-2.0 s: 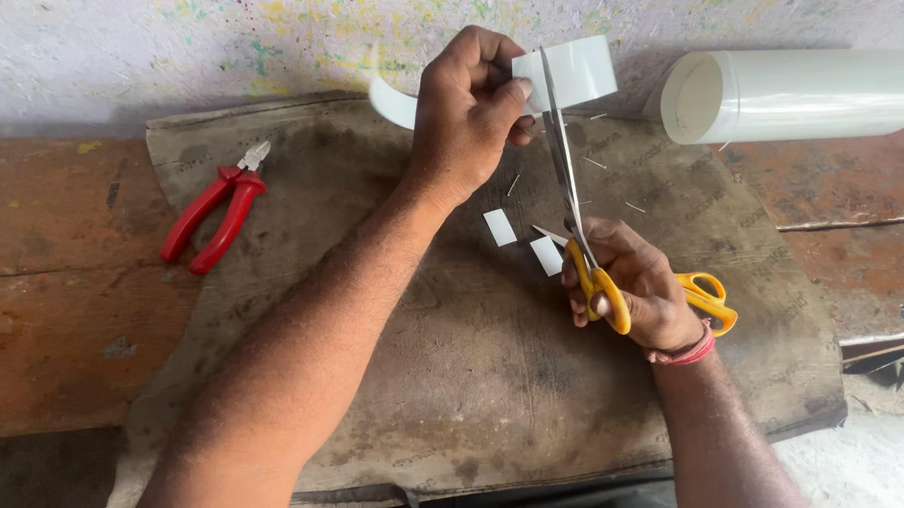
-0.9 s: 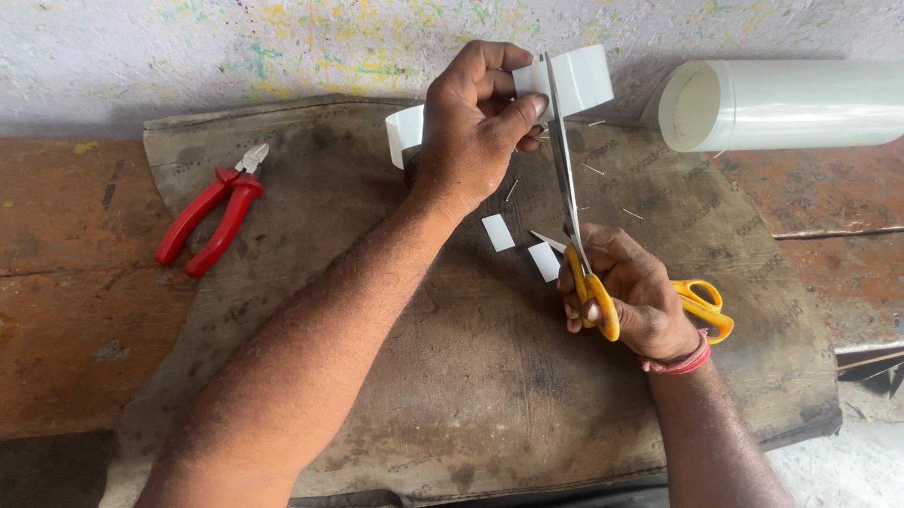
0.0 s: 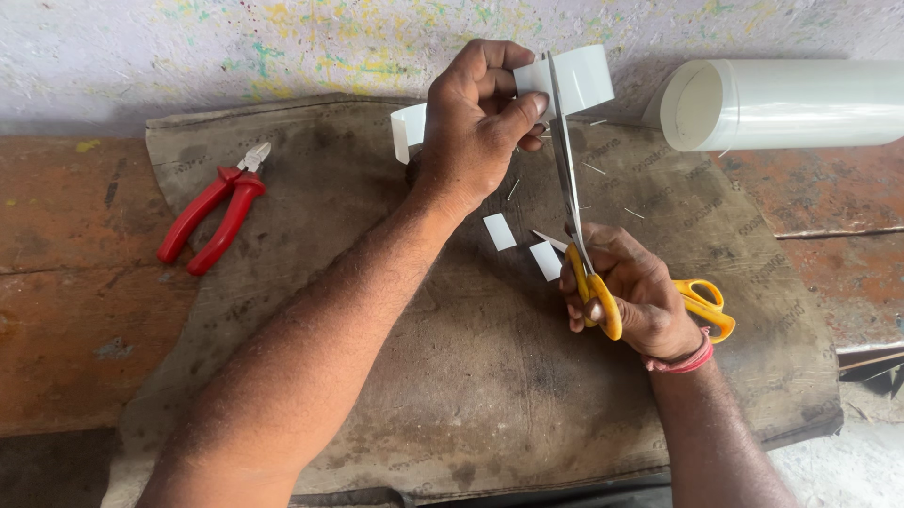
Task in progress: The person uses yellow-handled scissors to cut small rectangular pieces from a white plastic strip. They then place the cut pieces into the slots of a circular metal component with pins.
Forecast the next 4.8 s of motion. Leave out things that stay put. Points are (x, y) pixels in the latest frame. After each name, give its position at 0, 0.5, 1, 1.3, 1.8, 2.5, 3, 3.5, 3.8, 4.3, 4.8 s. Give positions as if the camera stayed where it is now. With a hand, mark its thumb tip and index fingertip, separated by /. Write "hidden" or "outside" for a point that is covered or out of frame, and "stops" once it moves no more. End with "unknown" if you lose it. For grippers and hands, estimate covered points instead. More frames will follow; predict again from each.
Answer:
large yellow-handled scissors: (573, 226) (573, 227) (570, 230) (570, 231) (626, 210) (583, 229) (581, 229) (570, 228) stops
white plastic strip: (586, 76) (583, 73) (573, 77) (616, 88) (604, 164) (560, 47) (599, 87) (599, 57) (598, 71) (610, 77) (610, 79)
small white plastic rectangle: hidden hidden hidden (521, 104) (547, 208) (529, 280) stops
left hand: (537, 94)/(526, 63) (537, 93)/(528, 64) (529, 91)/(522, 93) (526, 95)/(519, 95) (534, 181)/(551, 175) (521, 67)/(524, 67) (542, 80)/(542, 94) (552, 68)/(555, 81) (550, 80)/(548, 93) (546, 87)/(538, 107) (542, 88)/(539, 105)
right hand: (592, 304)/(573, 235) (590, 303)/(572, 242) (594, 303)/(572, 245) (594, 303)/(577, 242) (636, 289)/(618, 218) (635, 315)/(579, 242) (611, 310)/(582, 237) (566, 299)/(566, 221) stops

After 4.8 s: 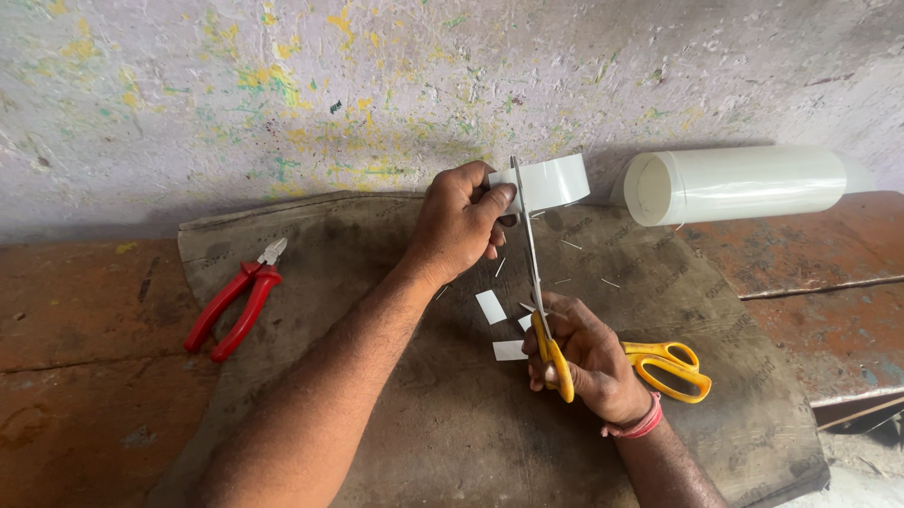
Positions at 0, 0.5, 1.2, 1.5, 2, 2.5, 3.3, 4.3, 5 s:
white plastic strip: (561, 181) (560, 182) (560, 180) (554, 177) (565, 186) (581, 196) (496, 143) (560, 172) (562, 174)
small white plastic rectangle: hidden hidden hidden hidden (490, 198) (491, 195) (516, 282) stops
left hand: (507, 189)/(506, 202) (509, 188)/(506, 203) (507, 189)/(504, 203) (507, 189)/(503, 203) (498, 190)/(491, 192) (499, 187)/(496, 188) (455, 165)/(449, 138) (504, 188)/(502, 173) (505, 188)/(505, 175)
right hand: (546, 368)/(534, 298) (546, 368)/(533, 300) (546, 367)/(534, 302) (544, 368)/(532, 304) (549, 371)/(533, 307) (553, 364)/(536, 309) (590, 369)/(542, 306) (553, 366)/(536, 301) (552, 367)/(533, 301)

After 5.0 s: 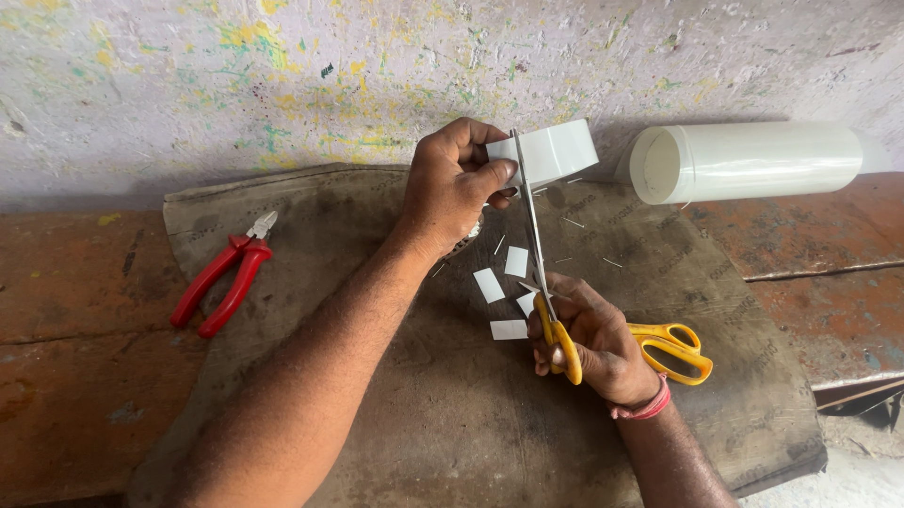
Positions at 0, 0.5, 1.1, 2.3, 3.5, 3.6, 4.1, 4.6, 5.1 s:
large yellow-handled scissors: (542, 282) (540, 281) (539, 284) (590, 266) (548, 282) stops
white plastic strip: (568, 148) (559, 146) (546, 146) (553, 189) (568, 159) (573, 163) (574, 153) stops
small white plastic rectangle: hidden hidden (492, 170) hidden (501, 338) stops
left hand: (507, 163)/(507, 149) (508, 164)/(505, 147) (493, 152)/(487, 150) (521, 187)/(513, 183) (506, 160)/(500, 153) stops
right hand: (552, 350)/(534, 282) (549, 350)/(534, 280) (551, 353)/(537, 285) (607, 328)/(585, 269) (571, 353)/(543, 282) (567, 354)/(542, 283) (557, 349)/(538, 283) stops

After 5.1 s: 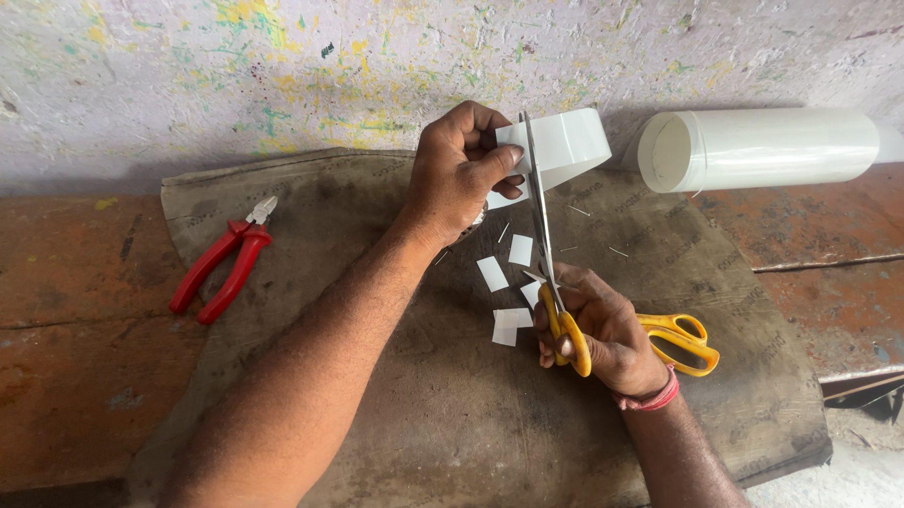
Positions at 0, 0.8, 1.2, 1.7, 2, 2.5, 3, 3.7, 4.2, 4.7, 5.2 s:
large yellow-handled scissors: (549, 271) (547, 273) (541, 273) (543, 272) (582, 253) (579, 257) (542, 282) (551, 271) (547, 271) stops
white plastic strip: (582, 138) (569, 136) (579, 145) (587, 154) (562, 193) (546, 167) (503, 84) (563, 139) stops
small white plastic rectangle: hidden hidden (491, 157) (493, 155) (488, 208) (481, 276) stops
left hand: (514, 149)/(511, 137) (510, 139)/(506, 140) (499, 143)/(489, 143) (496, 139)/(488, 140) (534, 184)/(532, 185) (524, 176)/(519, 170) (469, 105)/(462, 90) (509, 144)/(506, 134) stops
right hand: (561, 340)/(540, 272) (559, 344)/(544, 278) (557, 345)/(540, 277) (558, 343)/(543, 281) (589, 321)/(577, 256) (595, 324)/(577, 262) (585, 351)/(539, 281) (569, 346)/(545, 272) (558, 341)/(543, 277) (557, 343)/(541, 274) (557, 338)/(539, 268)

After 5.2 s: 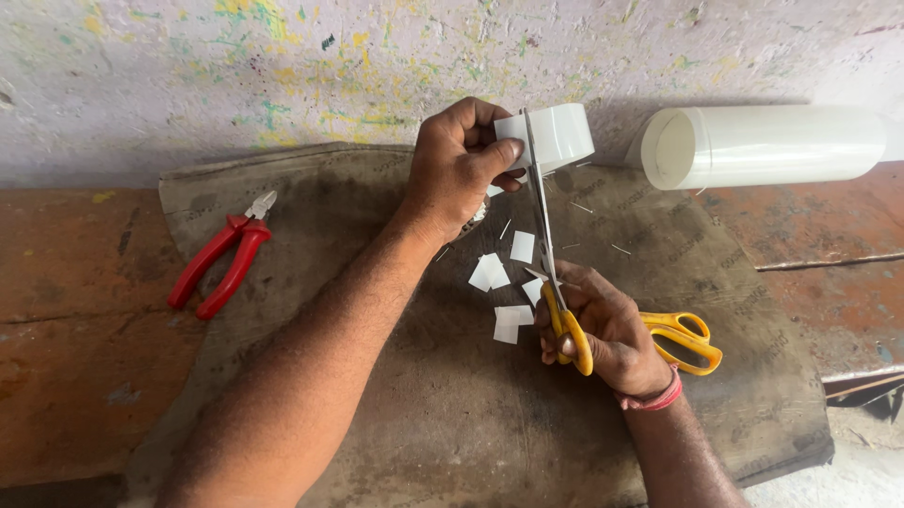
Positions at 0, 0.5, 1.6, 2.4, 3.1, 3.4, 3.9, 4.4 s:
large yellow-handled scissors: (549, 268) (549, 269) (549, 269) (638, 244) (631, 256) stops
yellow-handled scissors: (646, 323) (646, 323) (646, 323) (646, 323) (595, 305) (654, 297) (659, 312) (659, 312)
white plastic strip: (566, 134) (564, 134) (565, 128) (548, 156) (545, 148) (548, 146) (534, 144) (541, 147)
small white plastic rectangle: (523, 247) (523, 247) (523, 247) (523, 247) (523, 247) (529, 238) (523, 225) (523, 225)
small white plastic rectangle: hidden hidden (509, 139) (493, 125) hidden hidden hidden hidden
left hand: (515, 143)/(514, 131) (516, 142)/(514, 132) (515, 139)/(513, 129) (514, 131)/(490, 150) (524, 132)/(501, 152) (526, 130)/(502, 153) stops
right hand: (560, 339)/(542, 268) (559, 342)/(543, 272) (558, 338)/(543, 272) (641, 286)/(650, 264) (593, 303)/(606, 292) (571, 301)/(581, 276) (519, 297)/(531, 246) (483, 308)/(492, 250)

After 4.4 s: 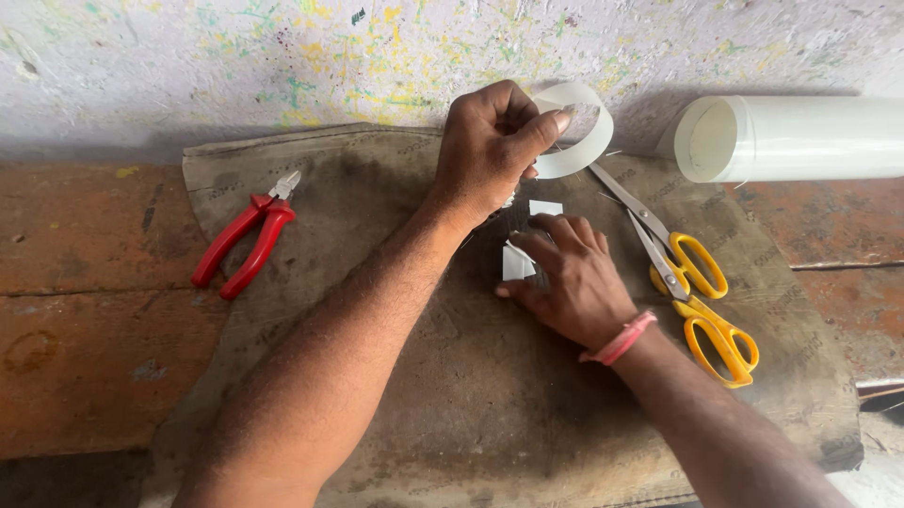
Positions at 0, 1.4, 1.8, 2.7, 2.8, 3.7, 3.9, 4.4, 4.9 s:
yellow-handled scissors: (684, 299) (684, 299) (684, 299) (684, 299) (684, 299) (684, 299) (684, 299) (684, 299) (722, 312)
small white plastic rectangle: hidden (561, 224) (542, 249) hidden hidden hidden hidden hidden hidden
left hand: (564, 117)/(535, 139) (558, 202)/(574, 205) (522, 261)/(536, 225) (515, 266)/(521, 220) (517, 265)/(520, 231) (512, 266)/(521, 235) (510, 268)/(523, 239) (507, 283)/(515, 265) (526, 282)/(524, 245)
right hand: (505, 294)/(516, 235) (578, 194)/(591, 174) (560, 261)/(551, 243) (530, 283)/(530, 267) (530, 282)/(530, 268) (532, 281)/(529, 271) (532, 283)/(533, 273) (584, 256)/(590, 242) (629, 251)/(617, 240)

